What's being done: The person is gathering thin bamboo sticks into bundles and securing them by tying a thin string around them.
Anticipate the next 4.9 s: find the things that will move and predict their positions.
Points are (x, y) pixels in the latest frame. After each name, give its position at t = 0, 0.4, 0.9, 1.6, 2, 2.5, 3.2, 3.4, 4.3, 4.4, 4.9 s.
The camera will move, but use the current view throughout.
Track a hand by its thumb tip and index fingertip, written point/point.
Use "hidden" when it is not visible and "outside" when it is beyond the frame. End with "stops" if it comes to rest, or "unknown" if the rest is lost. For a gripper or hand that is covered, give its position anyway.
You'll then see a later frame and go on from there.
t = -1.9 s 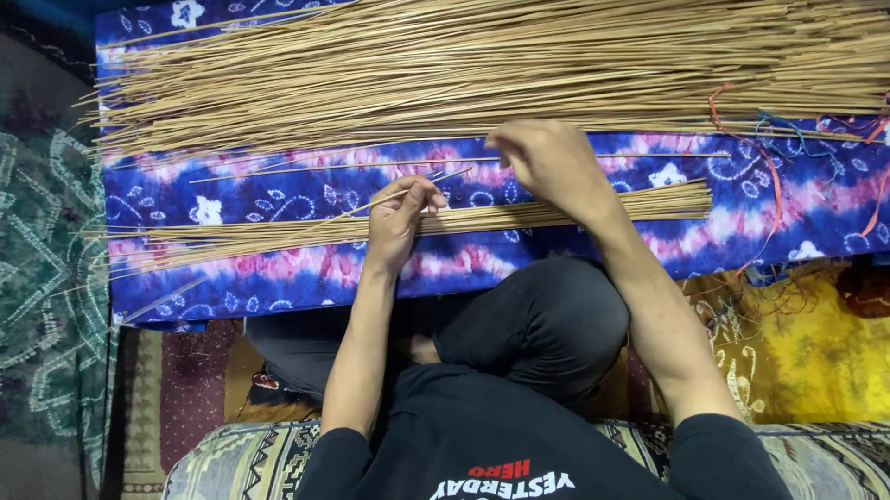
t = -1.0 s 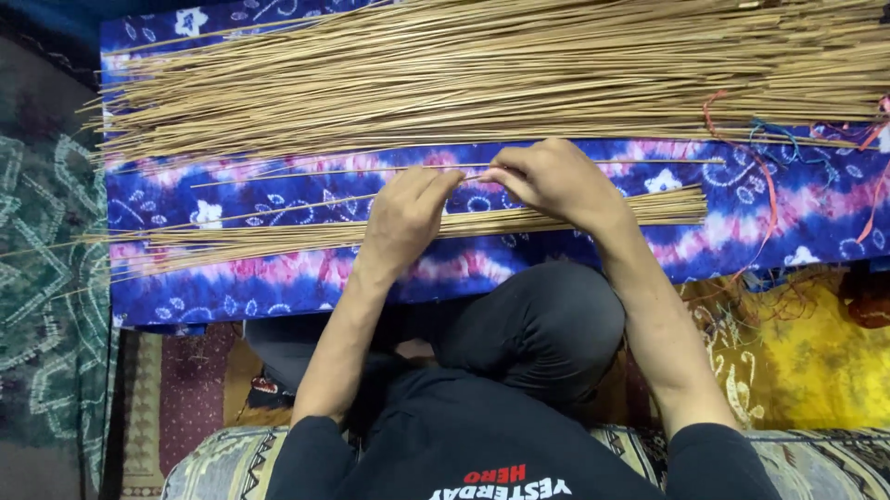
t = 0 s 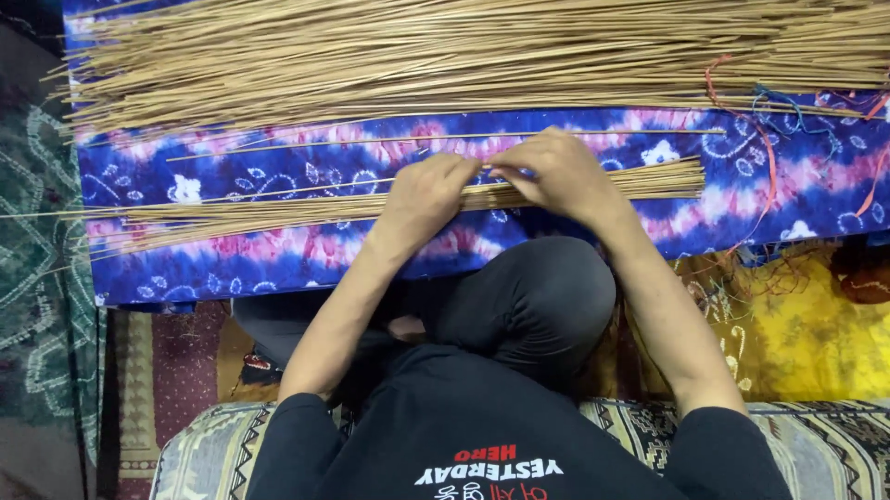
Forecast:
thin bamboo stick: (278, 193) (364, 191) hidden hidden hidden hidden hidden hidden hidden hidden hidden
thin bamboo stick: (445, 136) (445, 136) (445, 136) (445, 136) (445, 136) (448, 140) (430, 132) (380, 161) (248, 176) (243, 176) (253, 170)
left hand: (460, 173)/(477, 167) (471, 179)/(481, 176) (442, 185)/(442, 186) (435, 199)/(433, 199) (425, 184)/(425, 185) (412, 137)/(406, 132) (439, 132)/(439, 125) (447, 155)/(456, 145) (443, 147)/(448, 145) (454, 150)/(459, 146) (456, 156)/(460, 153)
right hand: (501, 171)/(495, 166) (514, 179)/(500, 181) (541, 185)/(538, 175) (548, 194)/(548, 186) (535, 180)/(538, 176) (532, 133)/(534, 127) (535, 127)/(525, 111) (523, 145)/(501, 141) (547, 125)/(544, 121) (510, 146)/(506, 134) (517, 152)/(506, 150)

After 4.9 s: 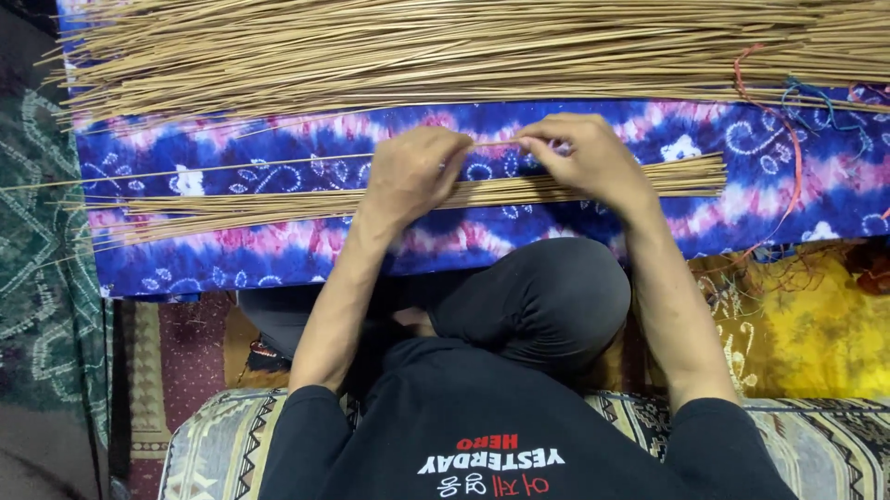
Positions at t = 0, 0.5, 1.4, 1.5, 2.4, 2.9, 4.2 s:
thin bamboo stick: (257, 164) (264, 167) (271, 166) (269, 183) (280, 169) (373, 168) (422, 170)
left hand: (465, 147)/(468, 144) (463, 148)/(465, 149) (469, 144)/(469, 140) (458, 146)/(463, 136) (456, 149)/(461, 149) (472, 160)/(481, 155) (468, 166)/(476, 160)
right hand: (528, 144)/(516, 142) (542, 144)/(545, 154) (524, 142)/(528, 132) (536, 136)/(520, 127) (521, 148)/(521, 144) (522, 156)/(511, 156) (513, 173)/(499, 169)

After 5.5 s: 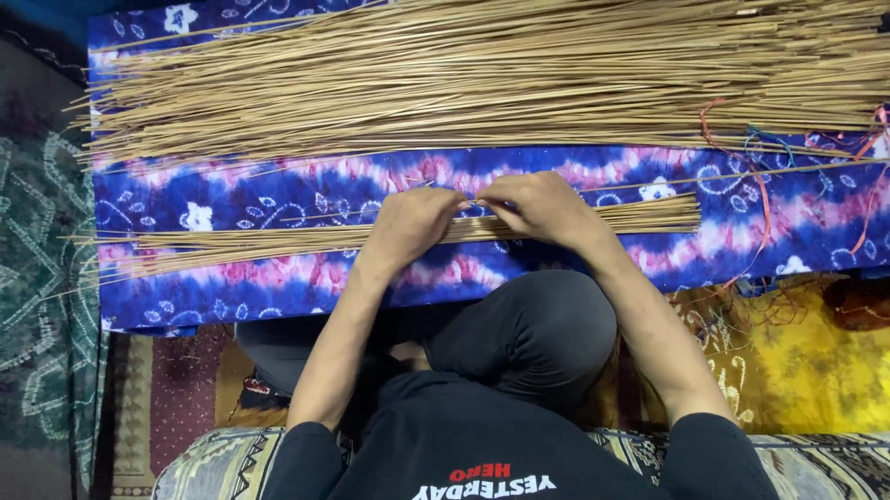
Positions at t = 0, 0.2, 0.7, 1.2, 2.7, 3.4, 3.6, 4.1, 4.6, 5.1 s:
thin bamboo stick: (591, 190) (599, 185) (640, 180) (670, 163) (574, 186) (521, 175) (502, 175) (500, 173) (430, 179) (421, 181)
left hand: (457, 202)/(462, 199) (445, 196)/(448, 195) (447, 201)/(451, 199) (434, 196)/(439, 194) (344, 175)/(369, 178) (391, 177)/(413, 186) (332, 177)/(350, 180) (401, 178)/(422, 183) (375, 176)/(397, 183) (328, 184)/(353, 185)
right hand: (490, 204)/(486, 207) (499, 196)/(496, 197) (499, 202)/(489, 201) (485, 192)/(475, 195) (450, 185)/(441, 184) (453, 184)/(443, 185) (455, 178)/(443, 179) (451, 179)/(445, 181) (457, 182)/(447, 184) (459, 186)/(448, 185)

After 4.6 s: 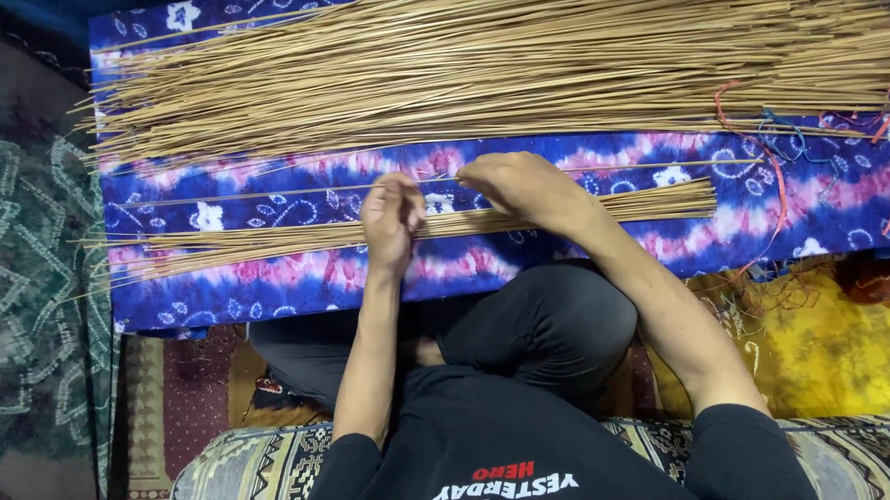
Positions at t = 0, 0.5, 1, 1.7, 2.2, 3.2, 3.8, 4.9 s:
thin bamboo stick: (445, 178) (436, 179) (413, 193) (367, 203) (336, 203) (288, 209) (251, 191) (266, 237)
left hand: (388, 177)/(410, 182) (342, 186)/(366, 186) (412, 190)/(434, 197) (423, 190)/(441, 200) (425, 186)/(443, 195) (403, 181)/(421, 185) (418, 170)/(437, 170) (462, 170)/(482, 159)
right hand: (472, 180)/(462, 182) (475, 184)/(464, 182) (470, 191)/(461, 192) (470, 193)/(463, 199) (468, 191)/(465, 194) (487, 172)/(483, 177) (489, 174)/(480, 175) (500, 152)/(512, 191)

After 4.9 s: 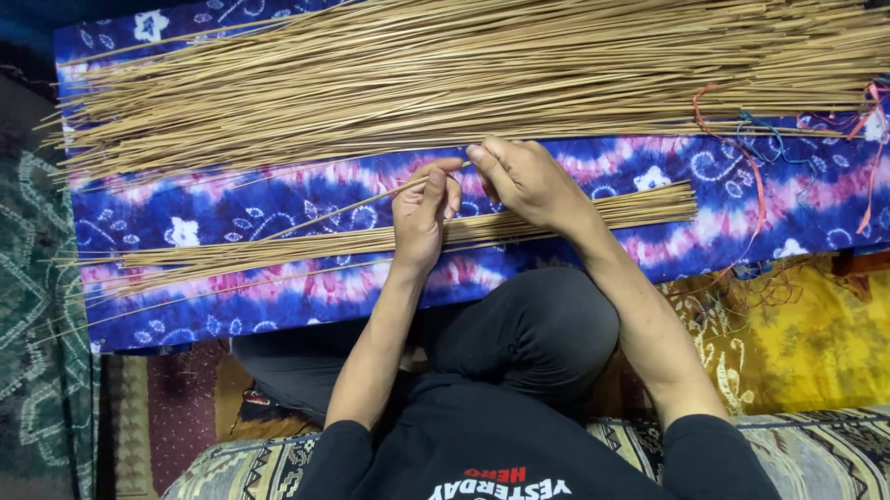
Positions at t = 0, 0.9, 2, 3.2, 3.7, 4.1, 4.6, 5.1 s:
thin bamboo stick: (236, 247) (272, 238) hidden hidden hidden hidden hidden hidden
small bundle of bamboo sticks: (392, 239) (392, 239) (393, 241) (414, 238) (365, 245) (368, 237) (345, 227) (331, 230)
left hand: (438, 171)/(458, 160) (448, 194)/(480, 178) (487, 224)/(484, 220) (496, 232)/(491, 215) (493, 213)/(479, 207) (498, 207)/(487, 207) (494, 204)/(471, 216) (475, 208)/(467, 215)
right hand: (473, 154)/(488, 192) (499, 190)/(500, 163) (584, 206)/(574, 203) (585, 217)/(580, 191) (713, 149)/(617, 122) (714, 142)/(612, 99) (693, 138)/(585, 111) (715, 132)/(616, 88)

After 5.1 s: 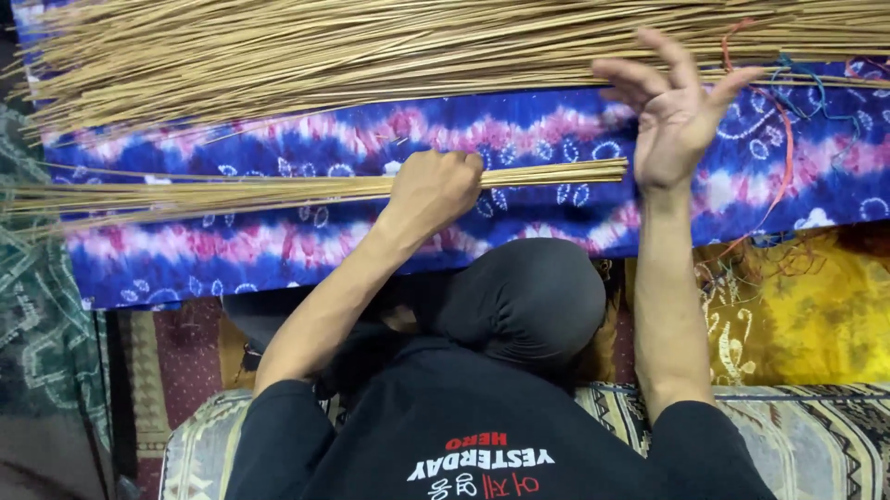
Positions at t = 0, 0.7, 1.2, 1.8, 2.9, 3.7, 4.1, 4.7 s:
small bundle of bamboo sticks: (306, 190) (302, 180) (305, 177) (298, 175) (326, 182) (378, 192) (378, 186) (392, 194)
left hand: (466, 169)/(457, 176) (470, 167)/(457, 172) (473, 160)/(462, 164) (471, 157)/(462, 163) (486, 184)/(462, 172) (477, 188)/(444, 186) (419, 186)/(393, 183) (409, 198)/(397, 192)
right hand: (748, 90)/(636, 27) (771, 107)/(651, 59) (725, 88)/(588, 76) (700, 92)/(567, 90) (560, 161)/(574, 168) (526, 186)/(544, 173) (540, 185)/(524, 167) (545, 185)/(530, 164)

